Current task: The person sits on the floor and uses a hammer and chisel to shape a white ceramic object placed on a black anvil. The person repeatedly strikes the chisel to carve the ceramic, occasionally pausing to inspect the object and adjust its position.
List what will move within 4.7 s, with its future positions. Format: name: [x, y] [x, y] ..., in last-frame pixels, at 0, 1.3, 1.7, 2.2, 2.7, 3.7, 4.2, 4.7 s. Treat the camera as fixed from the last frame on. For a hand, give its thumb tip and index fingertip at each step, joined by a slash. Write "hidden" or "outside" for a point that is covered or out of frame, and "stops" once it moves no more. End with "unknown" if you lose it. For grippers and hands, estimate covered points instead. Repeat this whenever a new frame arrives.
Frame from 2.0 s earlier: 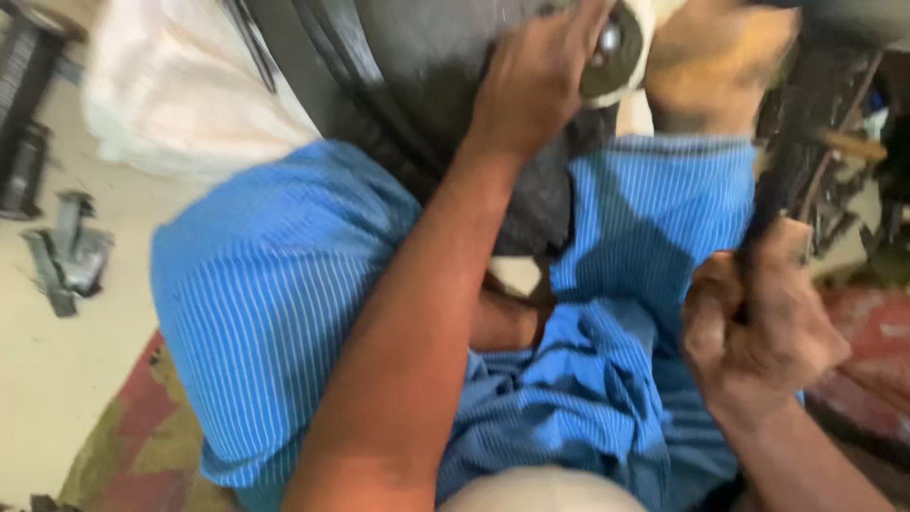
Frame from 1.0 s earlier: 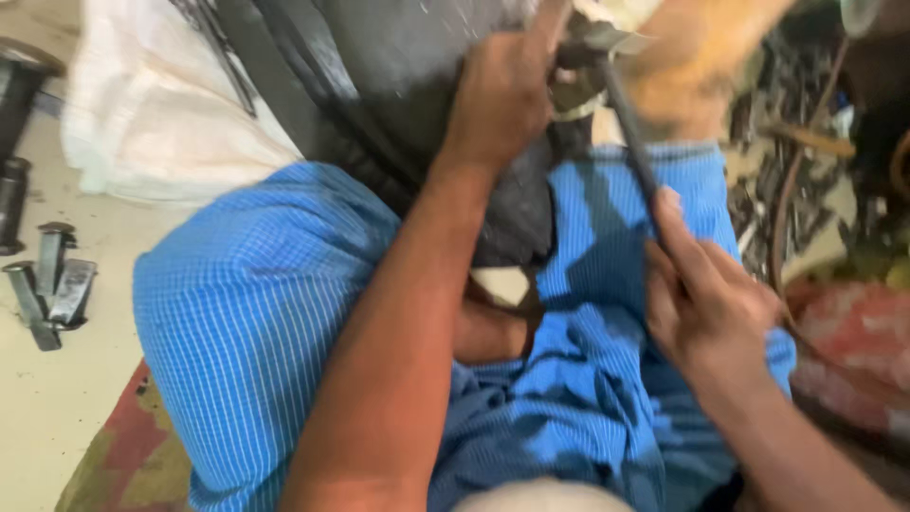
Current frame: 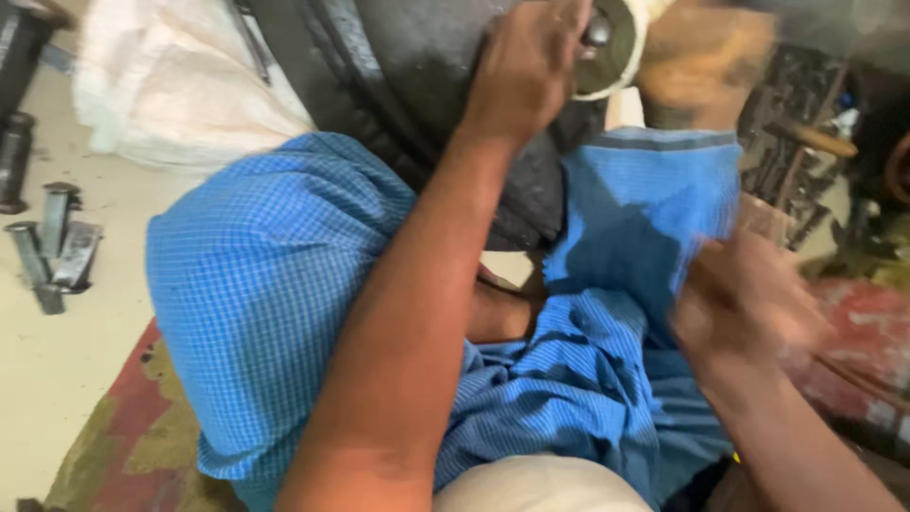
dark-handled metal hammer: [754, 164] [778, 164] [645, 149] [776, 172] [766, 180] [555, 347] [762, 433] [762, 433]
white carved vase-shaped ceramic piece: [611, 48] [628, 65] [589, 85] [602, 78] [608, 60] [717, 111] outside outside
small round-headed metal chisel: [597, 31] [613, 59] [603, 63] [592, 69] [593, 34] hidden hidden hidden
left hand: [577, 53]/outside [580, 54]/outside [588, 48]/outside [577, 61]/outside [569, 47]/outside [663, 166]/[734, 63] outside outside
right hand: [672, 244]/[682, 193] [700, 243]/[727, 183] [672, 258]/[687, 200] [707, 265]/[740, 220] [701, 292]/[740, 243] [562, 424]/[559, 376] outside outside

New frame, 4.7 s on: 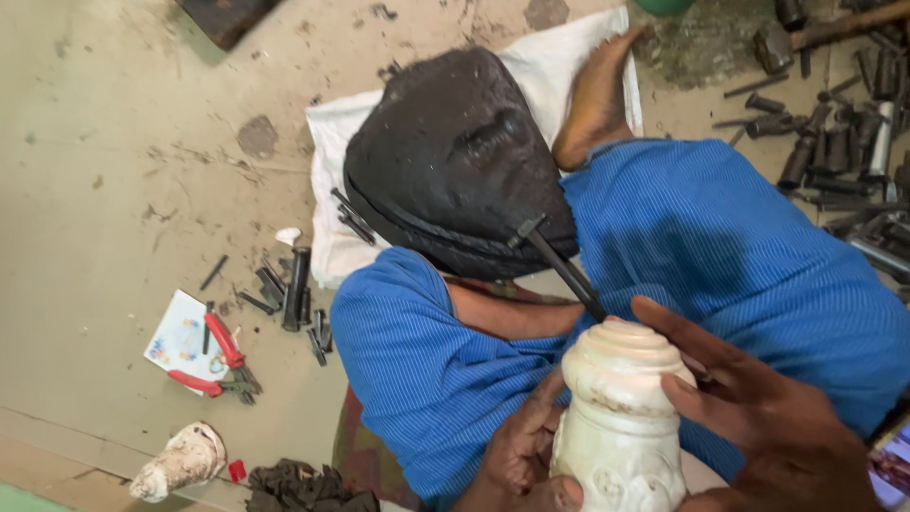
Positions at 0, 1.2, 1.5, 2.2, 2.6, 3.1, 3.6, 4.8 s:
white carved vase-shaped ceramic piece: [620, 420] [610, 419] [605, 420] [592, 411] [593, 419] [587, 413] [595, 418] [580, 441]
left hand: [572, 486]/[570, 368] [623, 501]/[608, 379] [611, 498]/[600, 389] [643, 503]/[579, 356] [652, 503]/[570, 362] [652, 505]/[558, 366] [619, 496]/[539, 370] [550, 491]/[526, 376]
right hand: [685, 506]/[660, 382] [692, 481]/[649, 347] [687, 484]/[650, 357] [673, 450]/[647, 360] [668, 457]/[658, 372] [662, 454]/[648, 363] [639, 467]/[650, 331] [658, 488]/[645, 390]

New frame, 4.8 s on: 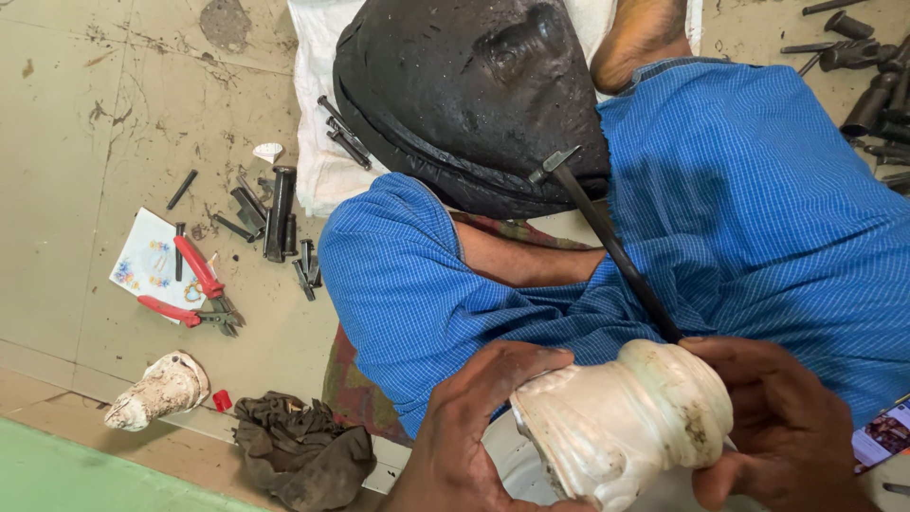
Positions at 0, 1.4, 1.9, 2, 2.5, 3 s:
white carved vase-shaped ceramic piece: [626, 422] [643, 400] [648, 408] [649, 410] [648, 412] [628, 381]
left hand: [602, 506]/[568, 354] [657, 496]/[604, 329] [633, 454]/[592, 343] [630, 449]/[595, 346] [636, 468]/[589, 345] [565, 450]/[611, 365]
right hand: [709, 471]/[697, 354] [698, 399]/[705, 313] [708, 401]/[711, 325] [711, 402]/[714, 327] [710, 408]/[709, 331] [694, 407]/[680, 307]

